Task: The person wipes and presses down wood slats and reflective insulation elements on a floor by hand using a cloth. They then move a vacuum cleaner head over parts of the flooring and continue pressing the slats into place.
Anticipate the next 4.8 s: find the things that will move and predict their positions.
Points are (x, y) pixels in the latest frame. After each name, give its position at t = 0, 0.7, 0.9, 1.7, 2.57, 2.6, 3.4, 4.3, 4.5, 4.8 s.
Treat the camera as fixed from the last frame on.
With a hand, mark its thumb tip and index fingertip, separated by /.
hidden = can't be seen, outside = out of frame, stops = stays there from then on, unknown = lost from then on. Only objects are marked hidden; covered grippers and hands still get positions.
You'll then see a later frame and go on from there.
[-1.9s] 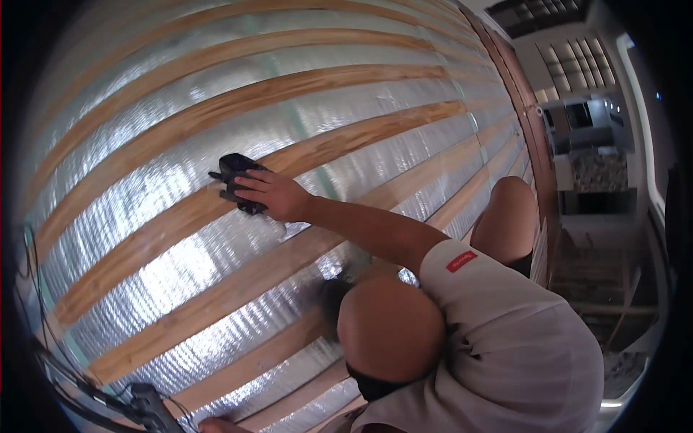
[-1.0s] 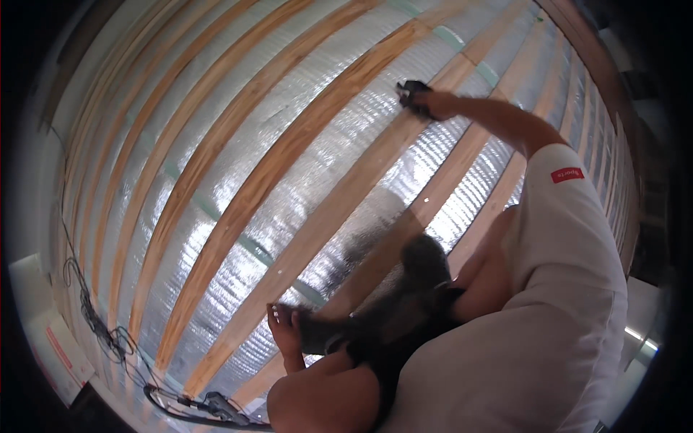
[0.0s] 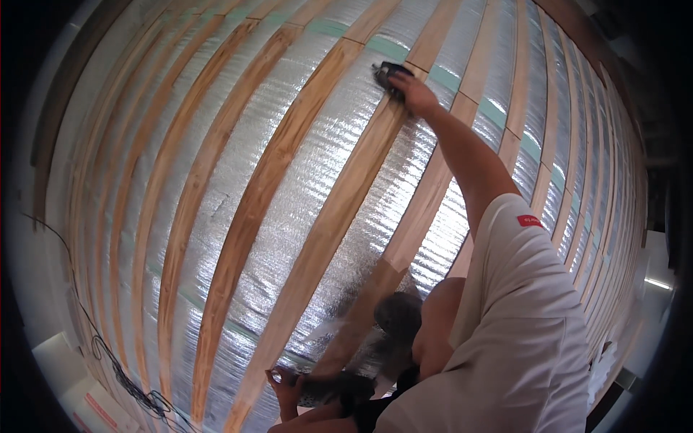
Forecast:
dark purple cloth: (394, 79) (309, 185) (291, 276) (347, 175) (297, 223) (291, 236) (223, 396) (275, 411) stops
white plastic scrap: (276, 378) (272, 389) (286, 364) (278, 414) outside outside outside outside outside outside
black power cord: hidden hidden hidden hidden outside outside outside outside (225, 428) (249, 431)
left hand: (305, 379)/(280, 366) (297, 386)/(278, 376) (295, 365)/(281, 362) (295, 424)/(283, 419) outside outside outside outside outside outside
right hand: (406, 97)/(390, 78) (323, 206)/(316, 195) (303, 298)/(286, 291) (351, 189)/(345, 165) (318, 229)/(297, 223) (312, 243)/(289, 239) (235, 391)/(225, 400) (293, 413)/(281, 414) stops

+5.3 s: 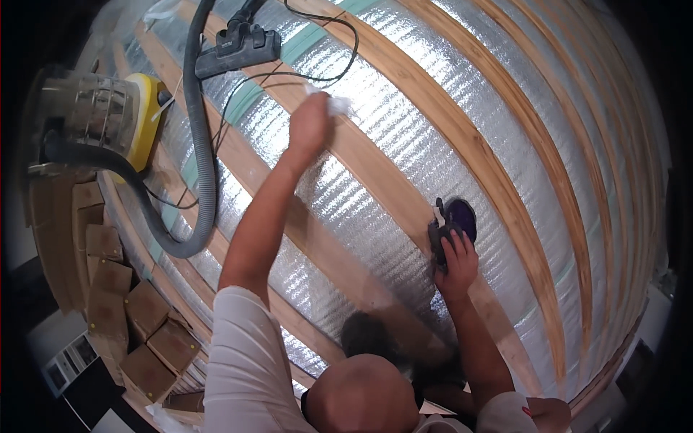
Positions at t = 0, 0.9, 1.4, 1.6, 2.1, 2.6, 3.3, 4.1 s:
dark purple cloth: (453, 227) (443, 254) (302, 86) (292, 69) (472, 262) (491, 294) (535, 384) (525, 359)
white plastic scrap: (330, 103) (242, 221) (246, 226) (253, 217) hidden hidden hidden hidden
left hand: (330, 110)/(326, 101) (246, 227)/(236, 224) (257, 234)/(247, 229) (262, 229)/(253, 225) (233, 220)/(223, 220) (230, 207)/(218, 209) (222, 184)/(217, 181) (457, 162)/(450, 154)
right hand: (440, 257)/(443, 238) (443, 291)/(435, 263) (295, 116)/(285, 90) (286, 97)/(281, 72) (446, 286)/(463, 262) (461, 302)/(486, 291) (537, 373)/(532, 377) (514, 360)/(525, 359)

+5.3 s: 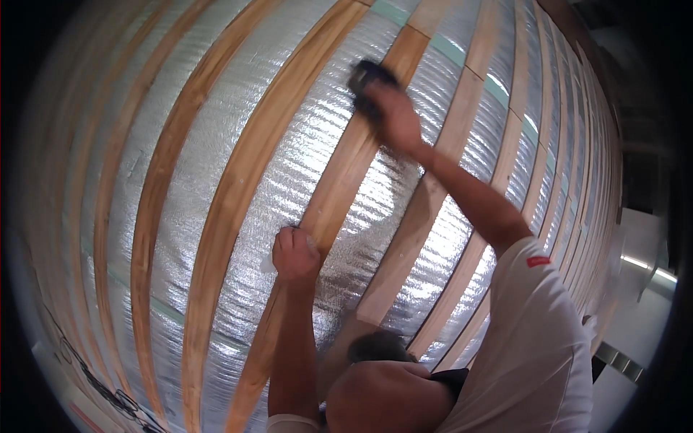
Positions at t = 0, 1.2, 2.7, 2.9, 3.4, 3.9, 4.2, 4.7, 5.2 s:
dark purple cloth: (371, 87) (463, 81) (388, 251) (375, 248) (340, 311) (329, 310) (322, 310) (300, 366) outside
white plastic scrap: (271, 260) (256, 303) hidden hidden hidden hidden hidden outside outside
left hand: (306, 238)/(303, 235) (266, 309)/(258, 306) (207, 427)/(199, 425) outside outside outside outside outside outside
right hand: (374, 110)/(370, 92) (466, 82)/(464, 70) (400, 270)/(383, 252) (410, 263)/(388, 264) (375, 315)/(358, 323) (376, 309)/(351, 315) (364, 310)/(337, 313) (331, 358)/(306, 373) outside

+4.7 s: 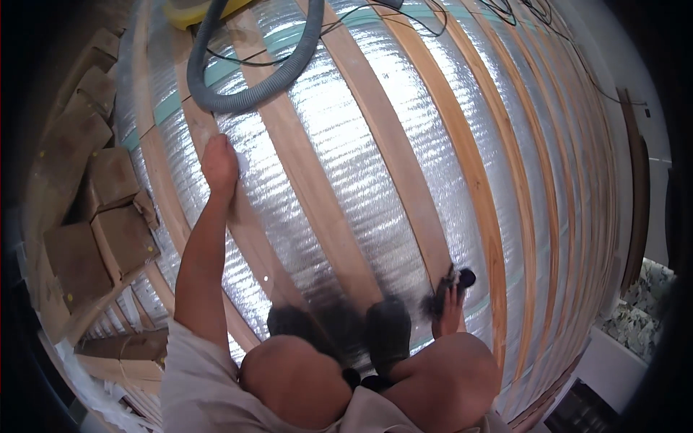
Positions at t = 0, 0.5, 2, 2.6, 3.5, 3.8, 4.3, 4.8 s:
dark purple cloth: (453, 287) (354, 58) (415, 244) (260, 99) (339, 268) (346, 282) (401, 269) (268, 267)
left hand: (227, 141)/(226, 141) (233, 153)/(232, 149) (227, 144)/(226, 143) (229, 151)/(231, 146) (229, 140)/(230, 136) (304, 141)/(304, 137) (366, 168)/(363, 164) (202, 254)/(197, 244)
right hand: (437, 311)/(448, 289) (352, 77)/(346, 51) (424, 268)/(415, 244) (278, 109)/(254, 93) (356, 281)/(334, 272) (366, 305)/(349, 285) (404, 279)/(404, 259) (302, 287)/(267, 277)

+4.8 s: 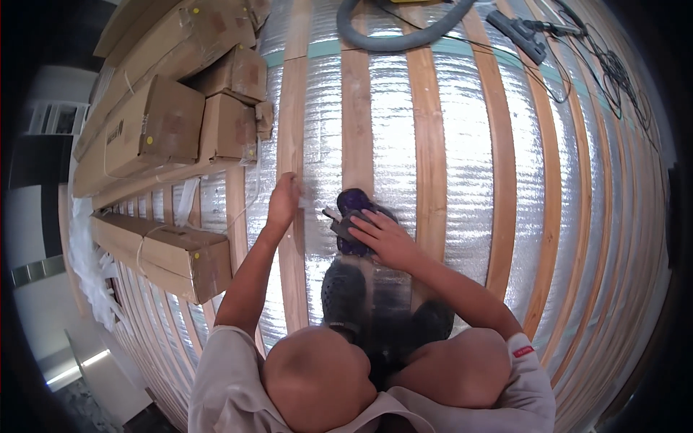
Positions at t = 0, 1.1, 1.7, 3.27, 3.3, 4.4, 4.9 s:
dark purple cloth: (356, 222) (352, 172) (289, 76) (342, 72) (352, 70) (373, 341) (368, 400)
left hand: (295, 184)/(293, 174) (282, 166)/(283, 162) (282, 169)/(282, 164) (274, 162)/(273, 162) (273, 163)/(271, 163) (275, 98)/(271, 91) (335, 260)/(338, 251)
right hand: (375, 255)/(353, 229) (366, 191)/(349, 174) (301, 88)/(289, 72) (352, 80)/(353, 62) (352, 80)/(353, 65) (358, 344)/(371, 344) (356, 392)/(369, 402)

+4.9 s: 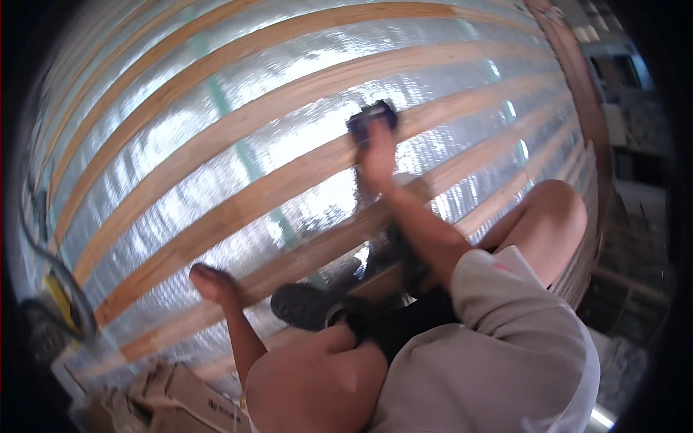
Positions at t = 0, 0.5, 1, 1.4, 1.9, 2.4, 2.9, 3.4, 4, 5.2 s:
dark purple cloth: (371, 122) (295, 161) (235, 120) (161, 189) (419, 95) (381, 129) (499, 89) (480, 52) (333, 77) (452, 131)
left hand: (200, 266)/(199, 264) (207, 256)/(206, 253) (215, 258)/(213, 255) (211, 259)/(210, 257) (201, 257)/(199, 256) (186, 247)/(186, 244) (313, 148)/(312, 141) (362, 146)/(361, 142) (379, 140)/(381, 133) (354, 123)/(354, 118)
right hand: (370, 144)/(373, 120) (309, 176)/(298, 160) (236, 142)/(227, 124) (177, 201)/(160, 197) (422, 107)/(406, 91) (392, 151)/(384, 131) (496, 97)/(500, 87) (479, 55)/(484, 53) (346, 97)/(338, 84) (456, 160)/(461, 134)

